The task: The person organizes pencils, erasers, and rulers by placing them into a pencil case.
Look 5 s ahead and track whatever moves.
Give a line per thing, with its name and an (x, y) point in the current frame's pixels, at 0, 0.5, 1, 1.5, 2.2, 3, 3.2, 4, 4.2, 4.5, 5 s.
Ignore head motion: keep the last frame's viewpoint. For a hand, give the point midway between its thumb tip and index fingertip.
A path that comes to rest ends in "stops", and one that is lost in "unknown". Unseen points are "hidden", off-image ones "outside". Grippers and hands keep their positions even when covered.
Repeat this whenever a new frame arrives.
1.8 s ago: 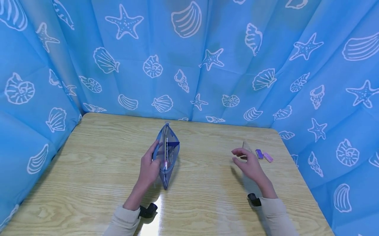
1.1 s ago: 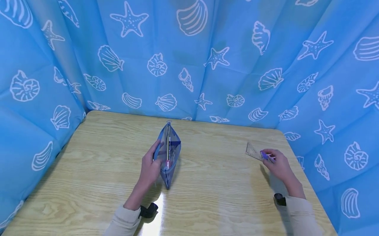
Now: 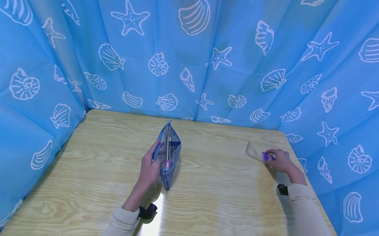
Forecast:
small purple eraser: (266, 157) (264, 157) (263, 153) (259, 153) (249, 155) (233, 159) (228, 161) (209, 161) (205, 161) (201, 159) (196, 155)
right hand: (265, 156) (264, 157) (262, 152) (258, 152) (248, 155) (234, 159) (229, 161) (211, 161) (207, 161) (203, 159) (199, 155)

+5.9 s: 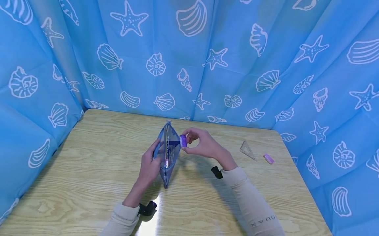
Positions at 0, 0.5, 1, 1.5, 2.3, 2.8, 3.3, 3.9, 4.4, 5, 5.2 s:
small purple eraser: (183, 141) (178, 140) (173, 140) hidden hidden hidden hidden hidden hidden hidden hidden
right hand: (186, 142) (182, 141) (176, 140) (180, 137) (201, 143) (218, 147) (235, 145) (247, 143) stops

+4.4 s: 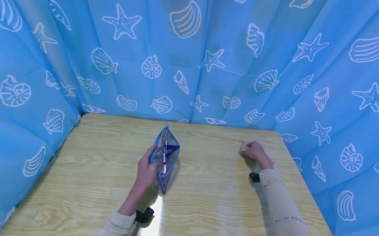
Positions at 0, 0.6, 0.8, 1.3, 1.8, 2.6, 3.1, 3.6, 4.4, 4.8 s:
clear triangle ruler: (243, 147) (244, 148) (243, 149) (241, 151) (242, 154) (233, 156) (224, 157) (213, 158) (197, 149) (190, 142)
right hand: (245, 148) (245, 148) (246, 147) (246, 147) (246, 148) (239, 148) (230, 149) (219, 151) (204, 143) (197, 135)

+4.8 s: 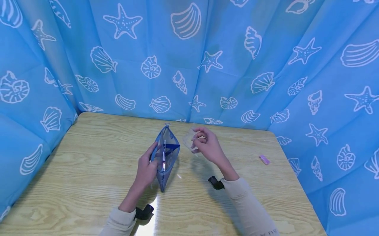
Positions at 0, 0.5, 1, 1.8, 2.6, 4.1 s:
clear triangle ruler: (189, 140) (181, 139) (172, 141) (169, 143) hidden hidden
right hand: (196, 134) (185, 133) (179, 135) (175, 140) (194, 143) (260, 156)

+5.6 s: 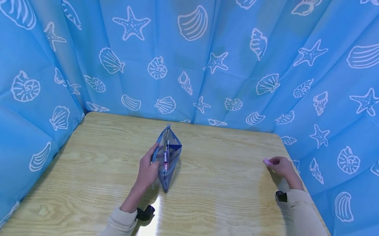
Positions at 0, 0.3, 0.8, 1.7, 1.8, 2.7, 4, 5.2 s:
pink eraser: (268, 162) (268, 160) (265, 161) (253, 159) (250, 159) (218, 154) (190, 145) (173, 154)
right hand: (268, 161) (267, 159) (264, 159) (251, 158) (249, 157) (218, 154) (191, 146) (178, 147)

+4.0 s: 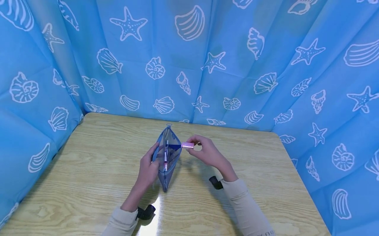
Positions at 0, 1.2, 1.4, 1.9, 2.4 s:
blue mesh pencil case: (167, 157) (166, 157) (168, 157) (173, 157) (180, 167)
pink eraser: (188, 145) (172, 154) (171, 160) (173, 161) hidden
left hand: (163, 149) (162, 150) (162, 150) (168, 149) (191, 158)
right hand: (190, 146) (177, 147) (178, 146) (195, 147) (214, 152)

